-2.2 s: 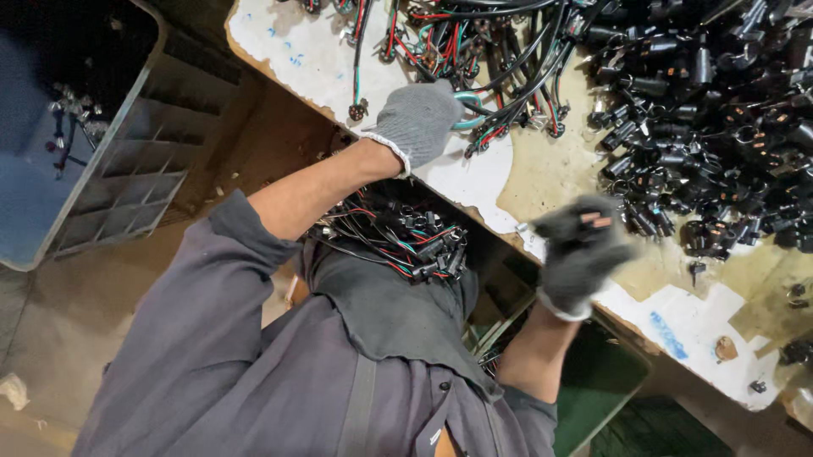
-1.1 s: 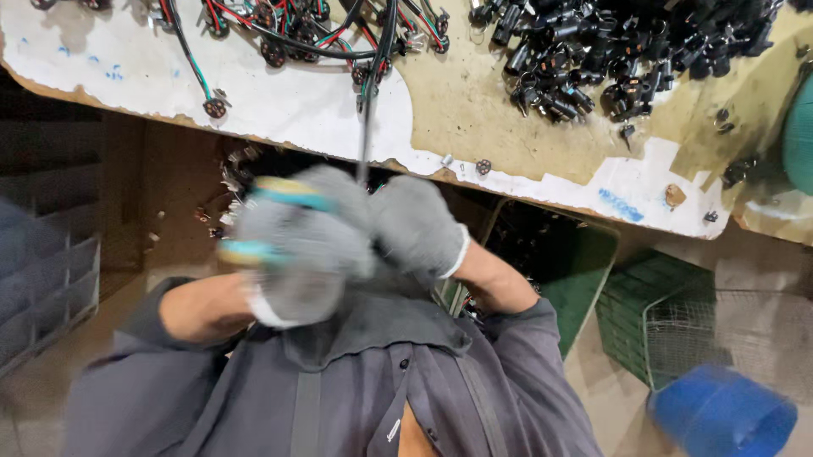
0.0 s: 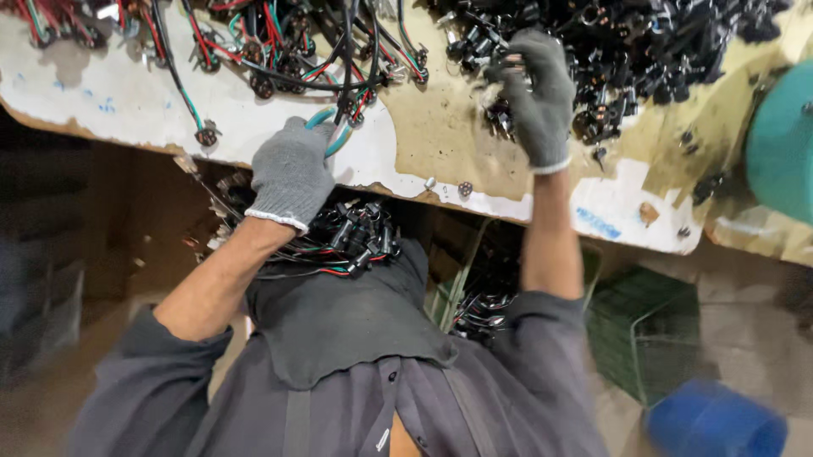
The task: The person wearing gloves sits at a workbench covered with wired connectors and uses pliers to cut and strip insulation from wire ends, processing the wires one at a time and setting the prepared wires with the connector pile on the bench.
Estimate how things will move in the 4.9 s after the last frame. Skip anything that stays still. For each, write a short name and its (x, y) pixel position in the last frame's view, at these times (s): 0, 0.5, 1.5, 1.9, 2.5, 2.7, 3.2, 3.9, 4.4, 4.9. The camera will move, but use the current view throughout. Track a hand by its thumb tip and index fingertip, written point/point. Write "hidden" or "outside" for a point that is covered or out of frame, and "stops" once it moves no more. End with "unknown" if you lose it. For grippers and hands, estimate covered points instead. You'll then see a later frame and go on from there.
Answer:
teal and yellow handled pliers: (328, 131) (342, 165) (356, 214) (348, 202) (200, 194) (374, 313) (390, 395) (219, 135) (311, 126) (330, 101)
black lock barrel: hidden (391, 200) (395, 235) (396, 242) (377, 243) hidden hidden hidden hidden hidden
black cable with red and green wires: (347, 63) (315, 126) (391, 148) (379, 157) (363, 154) (304, 173) (329, 181) hidden hidden hidden
black lock barrel: hidden hidden hidden hidden hidden hidden hidden hidden (440, 83) (482, 145)
left hand: (331, 147)/(330, 131) (364, 193)/(373, 175) (376, 227)/(385, 196) (383, 232)/(372, 217) (350, 238)/(342, 226) (407, 315)/(411, 297) (414, 354)/(439, 325) (279, 162)/(259, 164) (326, 146)/(314, 136) (345, 131)/(326, 105)
right hand: (504, 66)/(506, 52) (358, 232)/(372, 181) (363, 260)/(368, 230) (371, 277)/(377, 209) (359, 253)/(364, 209) (356, 258)/(343, 206) (348, 258)/(341, 225) (467, 105)/(457, 76) (442, 79)/(435, 61) (449, 128)/(465, 126)

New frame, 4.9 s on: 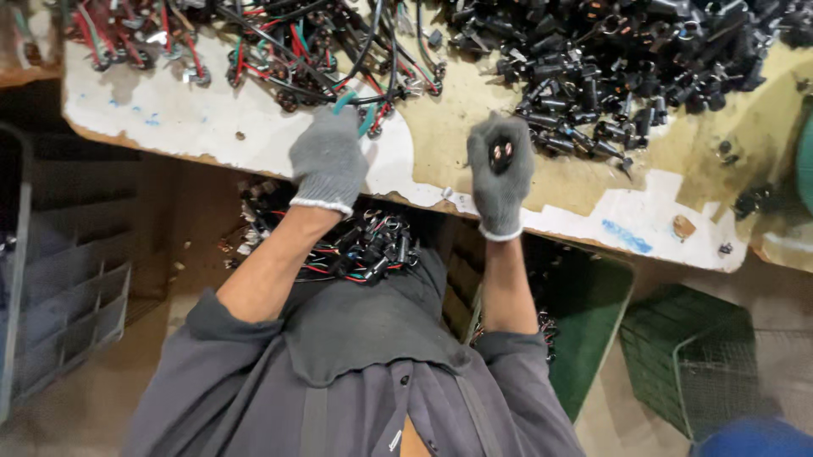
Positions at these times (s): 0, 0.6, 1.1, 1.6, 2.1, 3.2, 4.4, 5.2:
teal and yellow handled pliers: (353, 114) (344, 169) (204, 182) (215, 81) (343, 145) (375, 189) (357, 184) (325, 92)
black lock barrel: (500, 155) (421, 218) (399, 241) (363, 253) hidden hidden hidden hidden
black cable with red and green wires: hidden (341, 124) (387, 163) (282, 248) hidden hidden hidden hidden
black cable with red and green wires: hidden hidden hidden hidden hidden (435, 172) (408, 167) hidden
left hand: (367, 143)/(350, 118) (376, 197)/(380, 175) (366, 233)/(365, 233) (280, 107)/(255, 116) (353, 160)/(343, 151) (401, 214)/(411, 184) (391, 219)/(375, 204) (305, 93)/(292, 93)
right hand: (467, 138)/(483, 136) (383, 232)/(411, 196) (366, 260)/(381, 220) (361, 290)/(361, 260) (480, 36)/(477, 27) (384, 249)/(380, 202) (382, 258)/(395, 235) (398, 235)/(412, 198)

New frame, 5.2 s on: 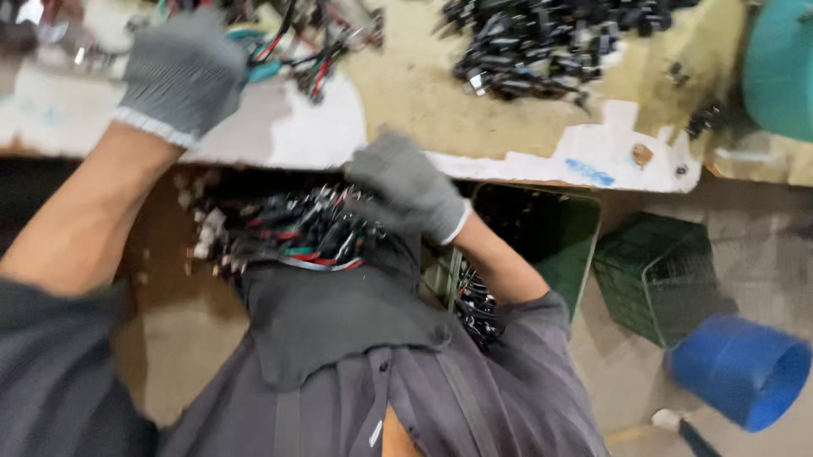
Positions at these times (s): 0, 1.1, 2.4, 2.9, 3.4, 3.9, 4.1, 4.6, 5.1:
teal and yellow handled pliers: (252, 55) (262, 120) (315, 163) (344, 333) (302, 124) (268, 117) (263, 118) (306, 172) (364, 344)
black lock barrel: hidden (388, 89) (370, 200) hidden hidden hidden hidden hidden hidden
black cable with red and green wires: hidden (314, 54) (348, 108) (268, 168) hidden hidden hidden hidden hidden
black lock barrel: hidden hidden hidden hidden hidden (457, 111) (394, 155) (365, 203) hidden
black cable with red and green wires: hidden hidden hidden hidden (296, 48) (293, 53) (294, 49) (380, 143) (326, 151)
left hand: (228, 58)/(214, 59) (277, 135)/(274, 122) (349, 184)/(355, 143) (357, 349)/(375, 294) (295, 125)/(281, 122) (283, 133)/(280, 118) (282, 123)/(280, 101) (346, 187)/(350, 161) (381, 325)/(411, 306)
right hand: (359, 201)/(367, 160) (391, 105)/(400, 90) (342, 233)/(341, 170) (326, 254)/(316, 213) (363, 73)/(393, 59) (416, 107)/(427, 90) (367, 147)/(386, 140) (339, 235)/(330, 167) (334, 253)/(337, 227)

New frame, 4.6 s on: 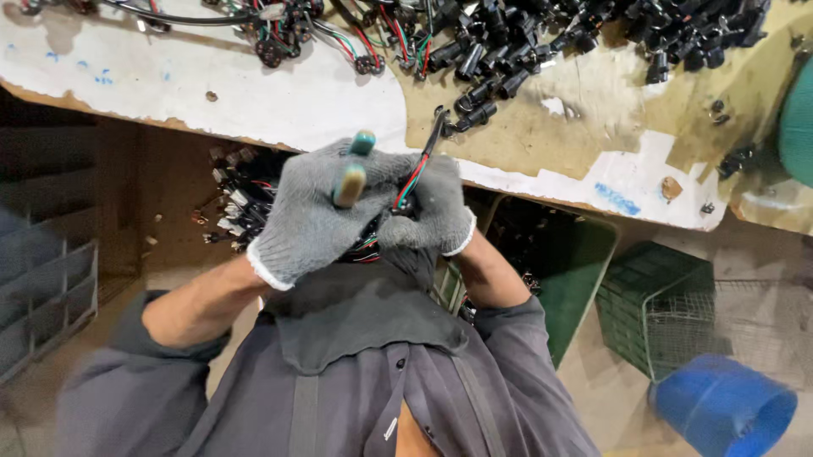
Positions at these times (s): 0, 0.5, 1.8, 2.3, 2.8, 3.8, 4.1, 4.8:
teal and yellow handled pliers: (353, 170) (389, 348) hidden hidden hidden (269, 113) (356, 164) (378, 365)
black cable with red and green wires: (428, 150) (364, 148) hidden hidden hidden hidden hidden hidden
bunch of black wired cables: hidden hidden outside outside (334, 12) (353, 23) stops
black lock barrel: hidden hidden (413, 58) (490, 71) (489, 133) (416, 182) (406, 201) hidden
black cable with red and green wires: hidden hidden hidden hidden hidden (346, 75) (388, 111) (289, 198)
left hand: (390, 190)/(397, 165) (406, 332)/(441, 318) outside unknown
right hand: (374, 236)/(372, 166) (359, 250)/(365, 225) (399, 75)/(408, 27) (463, 49)/(482, 45) (498, 102)/(485, 115) (380, 193)/(410, 165) (370, 229)/(388, 173) (364, 258)/(368, 240)

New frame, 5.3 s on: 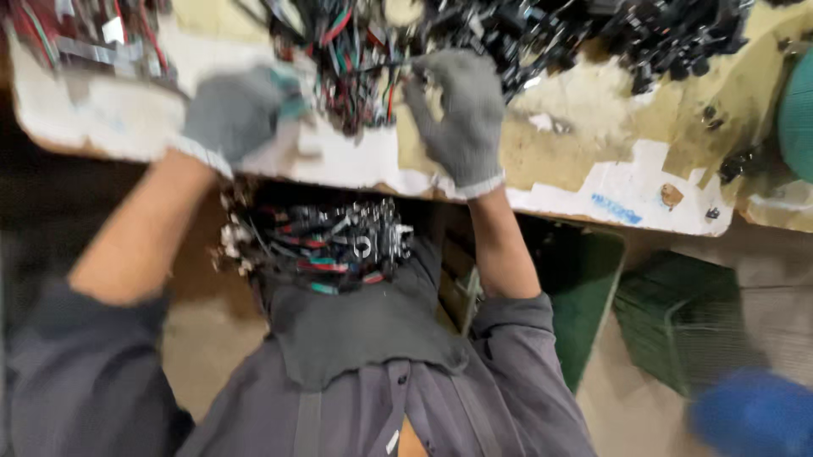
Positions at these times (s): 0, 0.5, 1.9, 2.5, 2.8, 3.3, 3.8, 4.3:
teal and yellow handled pliers: (287, 95) (319, 117) (332, 195) (204, 211) (424, 432) (276, 113) (263, 108) (198, 101)
black lock barrel: hidden (412, 40) (398, 227) (385, 244) (366, 256) (333, 274) stops
black cable with red and green wires: hidden hidden (376, 140) (360, 166) (311, 209) (280, 274) stops
black cable with red and green wires: hidden hidden hidden hidden hidden (291, 64) (266, 68) (268, 87)
left hand: (289, 116)/(291, 113) (314, 142)/(313, 133) (370, 218)/(356, 200) (315, 229)/(312, 225) (415, 377)/(431, 366) (301, 116)/(282, 122) (278, 133)/(267, 118) (263, 130)/(260, 91)
right hand: (396, 90)/(415, 66) (394, 45)/(427, 47) (373, 260)/(379, 198) (360, 262)/(383, 228) (367, 282)/(369, 261) (425, 183)/(421, 163) (465, 139)/(469, 124) (356, 172)/(362, 147)

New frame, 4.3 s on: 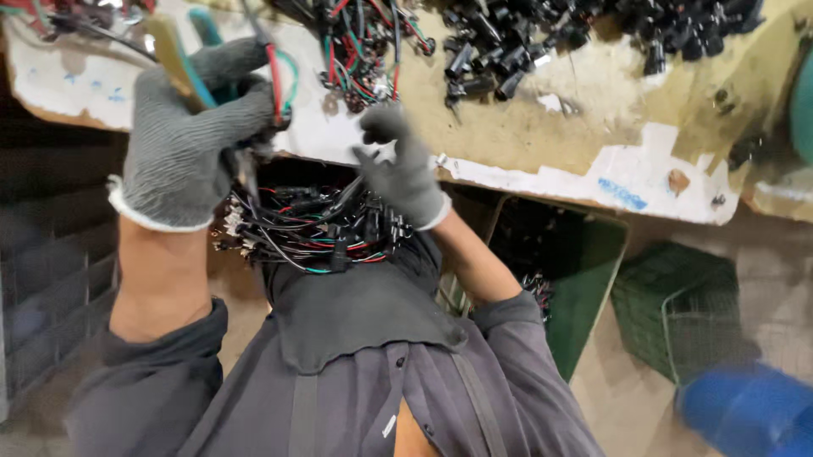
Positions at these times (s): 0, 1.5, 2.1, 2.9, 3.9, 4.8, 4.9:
teal and yellow handled pliers: (197, 70) (225, 111) (159, 135) hidden (313, 115) (293, 157) (157, 191)
black lock barrel: hidden (468, 105) (397, 207) (398, 234) hidden hidden hidden
black cable with red and green wires: (269, 57) (310, 108) (352, 125) (322, 238) (322, 238) hidden hidden
black lock barrel: hidden hidden hidden hidden (433, 169) (391, 205) (379, 223)
black cable with red and green wires: hidden hidden hidden hidden (293, 63) (370, 115) (377, 185)
left hand: (265, 101)/(262, 61) (308, 134)/(305, 82) (268, 184)/(254, 151) unknown
right hand: (359, 151)/(366, 125) (430, 83)/(446, 82) (355, 222)/(373, 186) (382, 184)/(391, 160) (417, 161)/(419, 156) (354, 229)/(371, 190) (349, 235)/(374, 212)

